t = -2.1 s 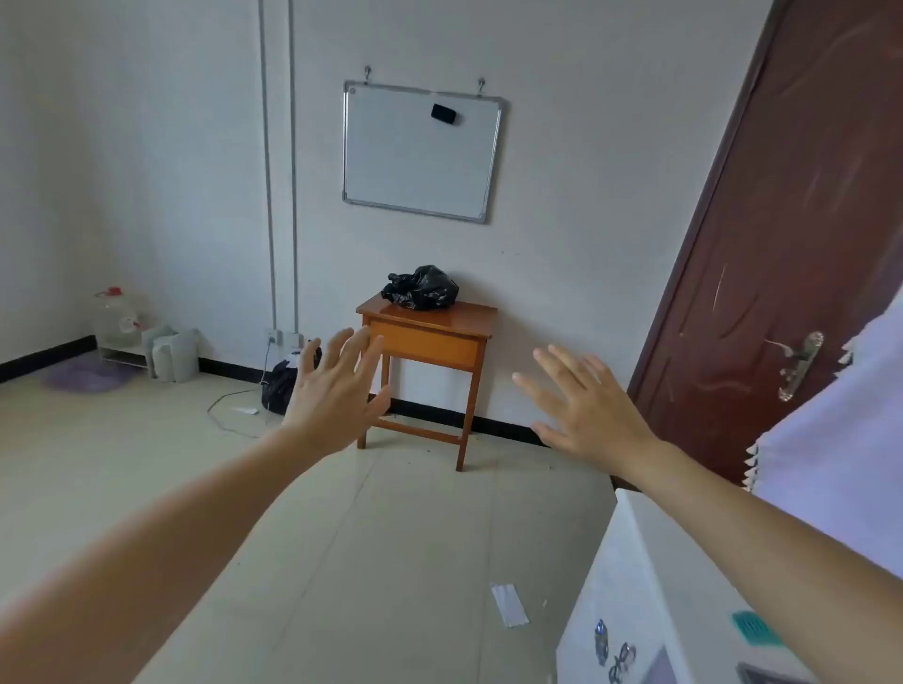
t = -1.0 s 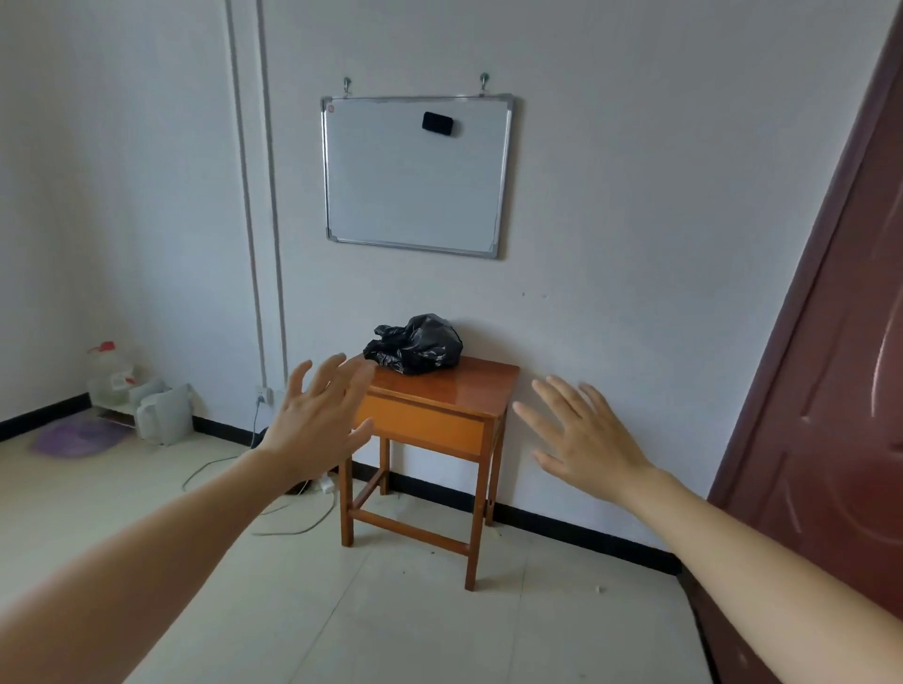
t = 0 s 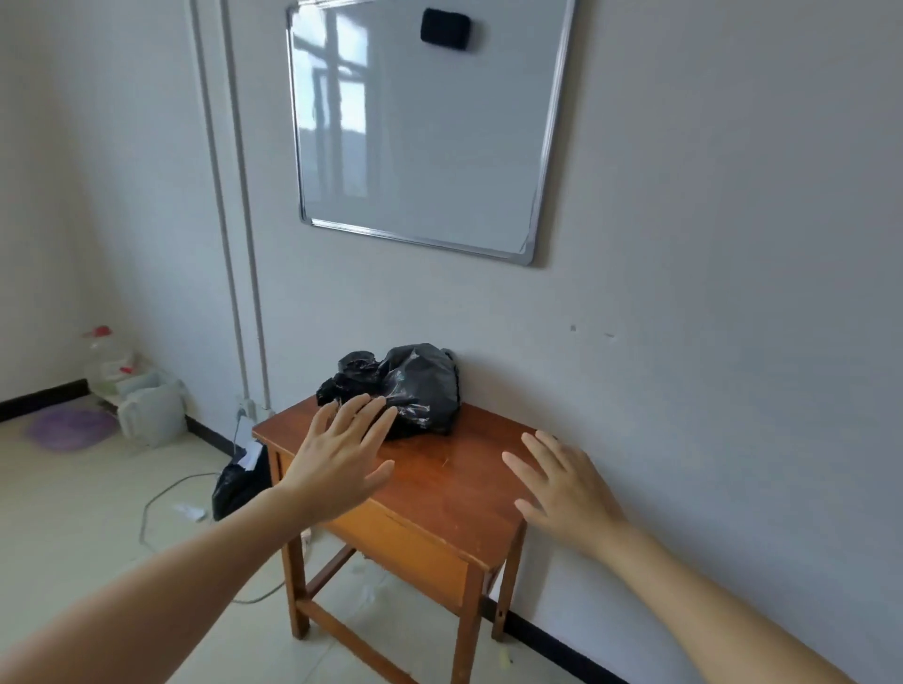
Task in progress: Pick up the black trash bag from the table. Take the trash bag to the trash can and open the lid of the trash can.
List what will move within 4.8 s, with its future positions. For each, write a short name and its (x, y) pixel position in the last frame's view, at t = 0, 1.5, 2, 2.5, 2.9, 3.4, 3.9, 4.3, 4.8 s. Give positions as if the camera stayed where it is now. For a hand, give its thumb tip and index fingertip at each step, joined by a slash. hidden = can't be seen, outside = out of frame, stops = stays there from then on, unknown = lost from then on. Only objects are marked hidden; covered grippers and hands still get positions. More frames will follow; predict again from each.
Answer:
black plastic trash bag: (399, 386) (417, 398) (393, 431) (271, 513) (231, 554) (78, 523) outside outside outside
left hand: (390, 465)/(381, 426) (445, 422)/(436, 382) (393, 445)/(384, 413) (258, 505)/(256, 475) (203, 548)/(190, 514) (39, 514)/(27, 505) outside outside outside
right hand: (525, 533)/(516, 475) (469, 413)/(458, 413) (453, 402)/(444, 406) (311, 494)/(255, 450) (237, 501)/(261, 484) (97, 455)/(103, 459) outside outside outside

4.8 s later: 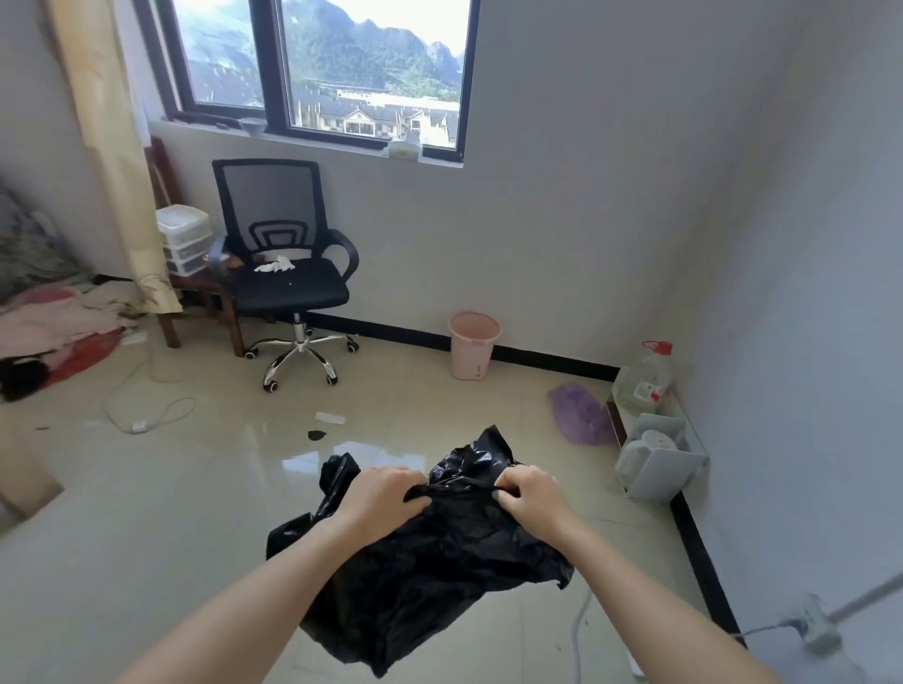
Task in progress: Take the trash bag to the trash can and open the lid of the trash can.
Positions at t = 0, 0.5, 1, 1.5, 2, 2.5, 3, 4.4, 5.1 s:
black plastic trash bag: (430, 550) (433, 381) (482, 322) (480, 282) (491, 264) (485, 275) (471, 356) stops
left hand: (431, 490)/(428, 478) (443, 358)/(444, 355) (481, 307)/(484, 305) (468, 299)/(473, 292) (479, 289)/(485, 281) (470, 308)/(476, 300) (461, 376)/(464, 369) (457, 349)/(454, 336) (456, 355)/(455, 339)
right hand: (495, 489)/(495, 492) (490, 370)/(492, 375) (516, 325)/(521, 330) (500, 300)/(507, 300) (504, 291)/(504, 295) (495, 307)/(494, 309) (491, 386)/(488, 376) (469, 348)/(467, 346) (473, 315)/(470, 312)

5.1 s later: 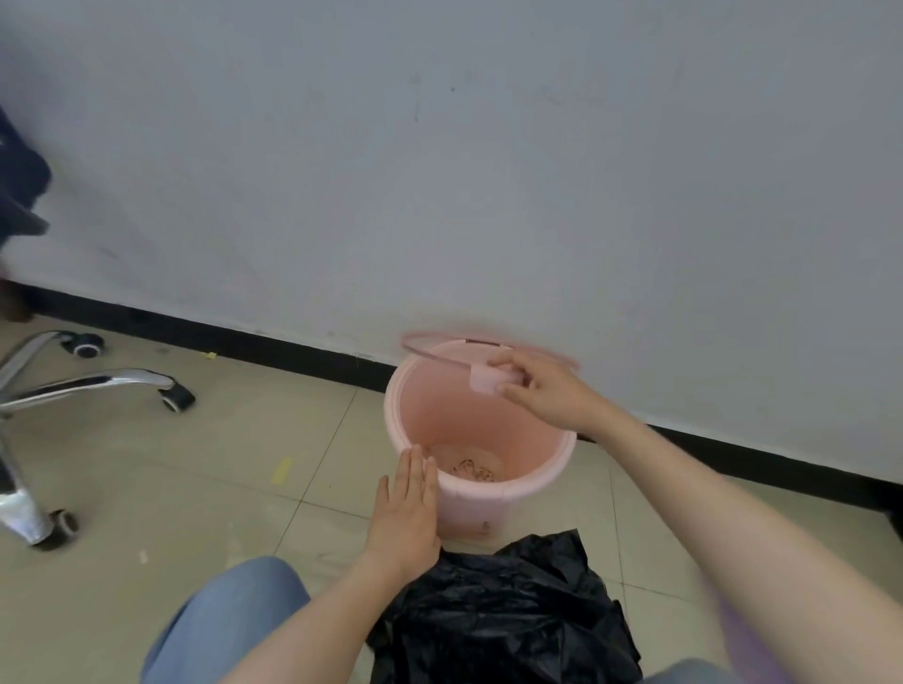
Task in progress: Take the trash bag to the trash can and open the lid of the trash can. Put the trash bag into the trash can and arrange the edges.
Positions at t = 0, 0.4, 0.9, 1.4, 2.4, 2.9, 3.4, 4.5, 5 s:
black plastic trash bag: (501, 618) (501, 618) (501, 618) (501, 618) (608, 609) (637, 497) (510, 459) (452, 467) (448, 408)
pink ring lid of the trash can: (488, 360) (480, 315) (491, 257) stops
left hand: (425, 522)/(423, 452) (421, 531)/(426, 452) (434, 531)/(425, 449) (459, 555)/(426, 496) (572, 585)/(568, 550) (579, 456)/(571, 435) (477, 416)/(433, 382) (443, 455)/(405, 416) (440, 396)/(402, 365)
right hand: (496, 385)/(485, 363) (504, 310)/(508, 291) (519, 301)/(526, 248) (558, 494)/(556, 462) (677, 580)/(672, 572) (646, 389)/(638, 367) (498, 442)/(507, 400) (514, 450)/(491, 450) (509, 400)/(515, 369)

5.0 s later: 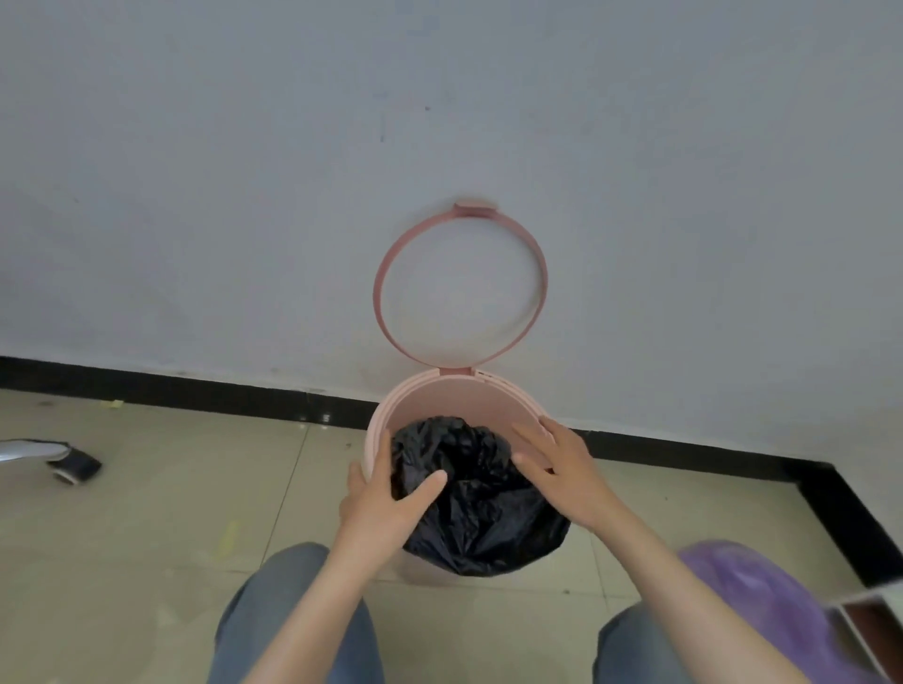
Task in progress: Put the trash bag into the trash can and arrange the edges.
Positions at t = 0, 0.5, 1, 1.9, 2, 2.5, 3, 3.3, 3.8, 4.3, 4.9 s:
black plastic trash bag: (473, 496) (462, 472) (463, 465) (473, 460) (484, 460) (504, 450) (487, 479) (498, 474) (496, 476) (488, 474) (475, 477)
left hand: (444, 465)/(388, 424) (407, 463)/(405, 446) (440, 513)/(441, 449) (395, 467)/(415, 474) (385, 461)/(407, 468) (451, 480)/(441, 485) (429, 586)/(422, 565) (461, 527)/(444, 528) (466, 601)/(454, 551) (486, 545)/(442, 493) (425, 500)/(363, 444)
right hand: (510, 452)/(510, 414) (498, 502)/(496, 498) (529, 468)/(519, 442) (555, 520)/(535, 489) (554, 478)/(547, 460) (587, 445)/(601, 455) (599, 556)/(582, 540) (561, 528)/(554, 523) (539, 504)/(556, 468) (589, 496)/(586, 481) (574, 463)/(560, 478)

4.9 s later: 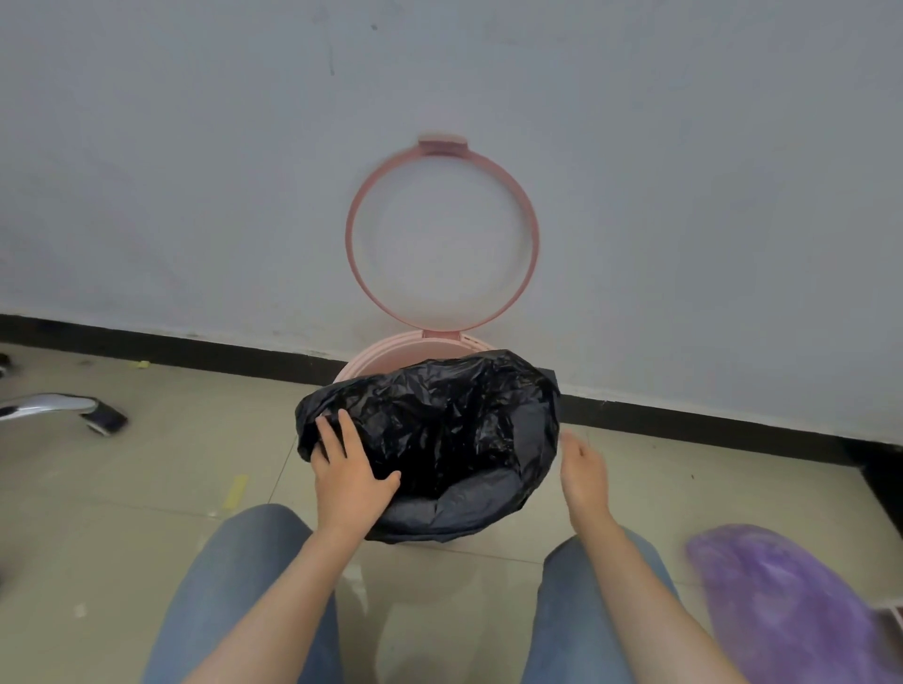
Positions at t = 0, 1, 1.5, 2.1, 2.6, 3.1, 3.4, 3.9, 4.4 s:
black plastic trash bag: (440, 444) (434, 463) (430, 459) (438, 454) (443, 480) (438, 505) (438, 496) (435, 493) (431, 493)
left hand: (398, 466)/(334, 407) (326, 452)/(276, 433) (299, 474)/(308, 467) (355, 435)/(334, 406) (321, 419)/(316, 440) (356, 412)/(340, 397) (340, 391)/(339, 415) (357, 394)/(353, 399) (319, 420)/(342, 433)
right hand: (562, 434)/(544, 449) (505, 435)/(523, 388) (422, 546)/(428, 566) (393, 545)/(395, 497) (393, 575)/(387, 514) (496, 377)/(492, 382) (495, 364)/(491, 374) (504, 399)/(501, 404) (501, 416)/(516, 389)

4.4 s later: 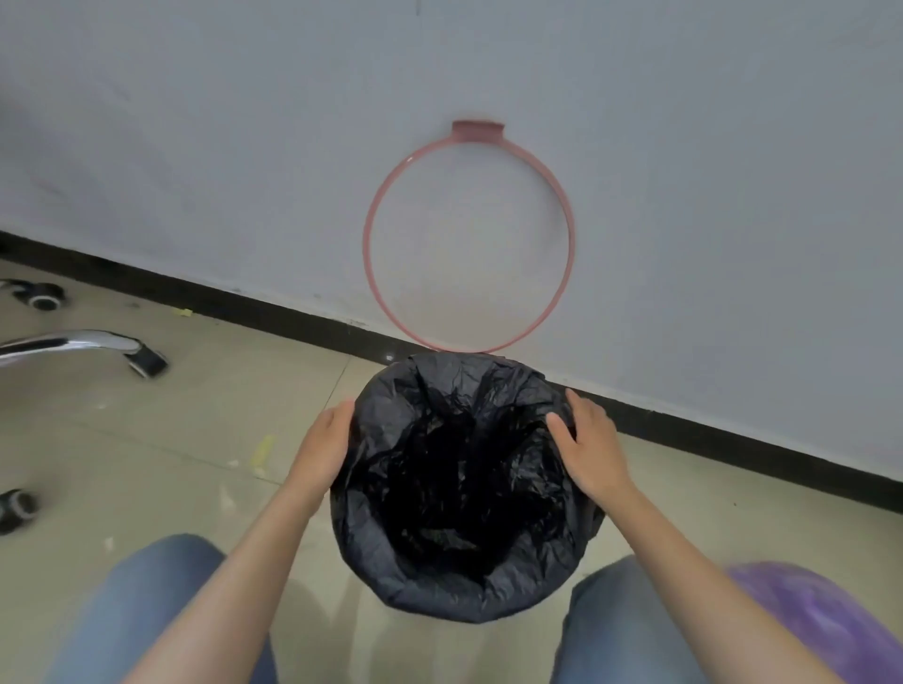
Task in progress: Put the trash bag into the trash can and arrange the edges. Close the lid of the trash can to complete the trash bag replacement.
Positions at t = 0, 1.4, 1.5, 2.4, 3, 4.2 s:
black plastic trash bag: (463, 487) (472, 474) (471, 467) (468, 483) (444, 428) (440, 416)
pink ring lid of the trash can: (468, 243) (468, 243) (468, 243) (468, 243) (503, 212) (430, 421)
left hand: (353, 394)/(375, 410) (381, 450)/(340, 395) (376, 449)/(338, 395) (378, 435)/(355, 416) (338, 409)/(326, 390) (300, 392)/(348, 400)
right hand: (547, 414)/(564, 387) (445, 546)/(450, 540) (418, 506)/(411, 490) (554, 435)/(565, 406) (546, 285)/(589, 281) (384, 540)/(401, 505)

